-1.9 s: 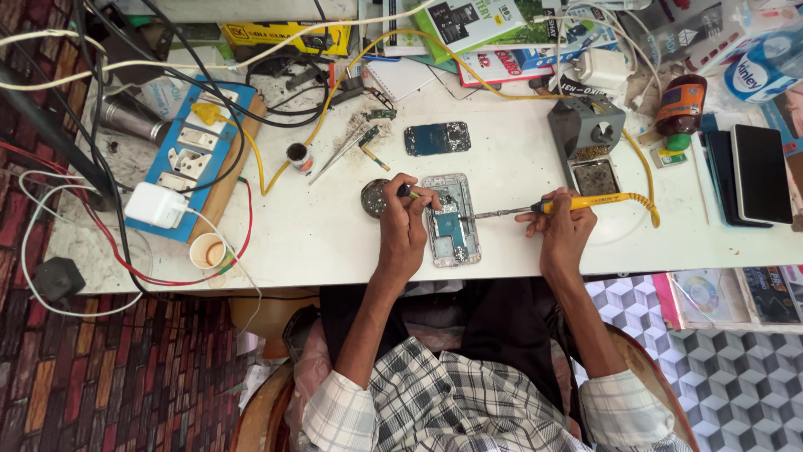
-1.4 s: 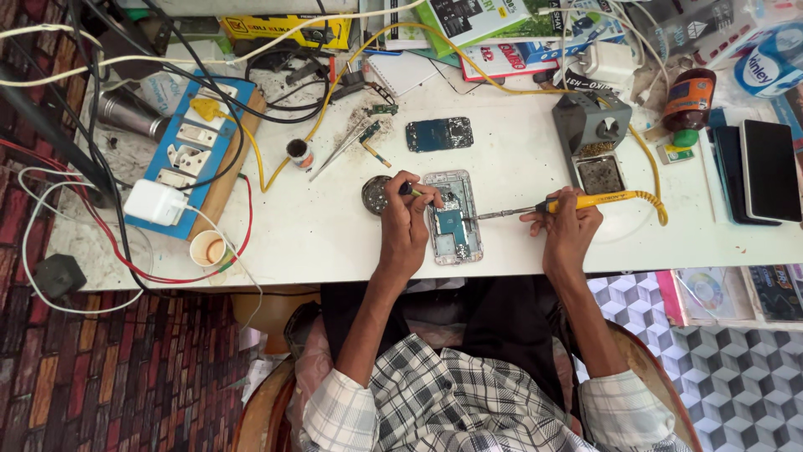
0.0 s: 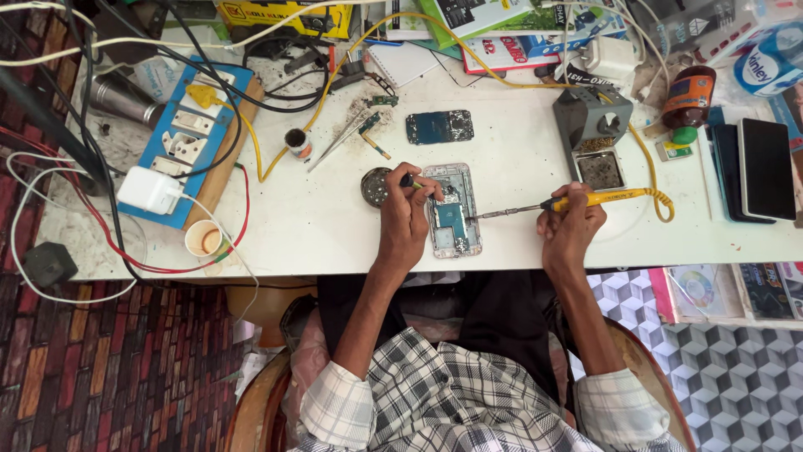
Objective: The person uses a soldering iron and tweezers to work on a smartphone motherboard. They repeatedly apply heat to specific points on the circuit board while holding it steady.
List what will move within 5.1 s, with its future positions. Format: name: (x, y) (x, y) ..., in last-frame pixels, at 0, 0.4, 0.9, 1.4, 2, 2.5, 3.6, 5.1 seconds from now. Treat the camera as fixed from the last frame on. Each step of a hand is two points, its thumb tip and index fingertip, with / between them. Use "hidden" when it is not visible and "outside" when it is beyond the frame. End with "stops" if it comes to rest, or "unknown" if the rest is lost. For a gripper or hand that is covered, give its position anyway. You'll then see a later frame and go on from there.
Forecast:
yellow-handled soldering iron: (555, 205) (557, 201) (578, 197) (561, 196) (553, 200) (551, 203) stops
right hand: (577, 183)/(558, 200) (585, 184)/(564, 195) (598, 191)/(580, 185) (579, 181)/(561, 190) (570, 184)/(553, 193) (564, 187)/(548, 198) (571, 186)/(557, 199) (568, 192)/(554, 202)

